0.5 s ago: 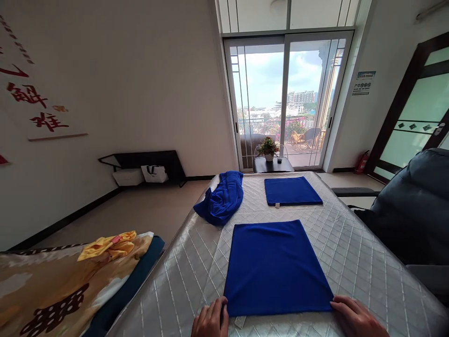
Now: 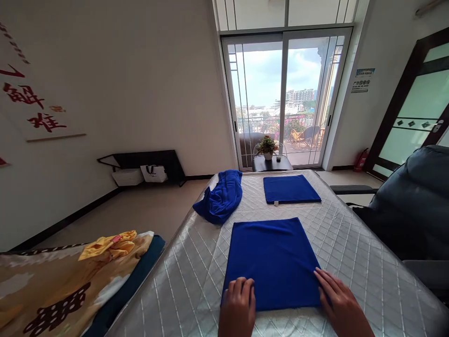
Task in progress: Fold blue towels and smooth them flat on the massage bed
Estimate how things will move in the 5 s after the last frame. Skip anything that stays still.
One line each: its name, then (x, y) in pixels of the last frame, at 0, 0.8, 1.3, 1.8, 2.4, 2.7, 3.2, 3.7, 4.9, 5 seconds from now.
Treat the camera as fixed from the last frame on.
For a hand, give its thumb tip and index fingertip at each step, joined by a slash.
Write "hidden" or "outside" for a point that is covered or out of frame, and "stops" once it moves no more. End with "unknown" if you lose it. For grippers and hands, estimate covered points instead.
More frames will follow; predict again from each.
left hand: (249, 291)/(255, 284) (304, 288)/(295, 262) (252, 287)/(243, 265) (248, 289)/(237, 268) (263, 278)/(253, 256) (303, 264)/(296, 244) (279, 258)/(271, 242) (249, 259)/(241, 244) (298, 234)/(294, 223) (297, 234)/(292, 223)
right hand: (318, 292)/(313, 274) (310, 291)/(307, 272) (311, 291)/(309, 271) (310, 272)/(307, 256) (300, 251)/(300, 237) (303, 254)/(298, 241) (302, 252)/(301, 238) (302, 250)/(301, 237) (296, 233)/(293, 223) (296, 233)/(293, 222)

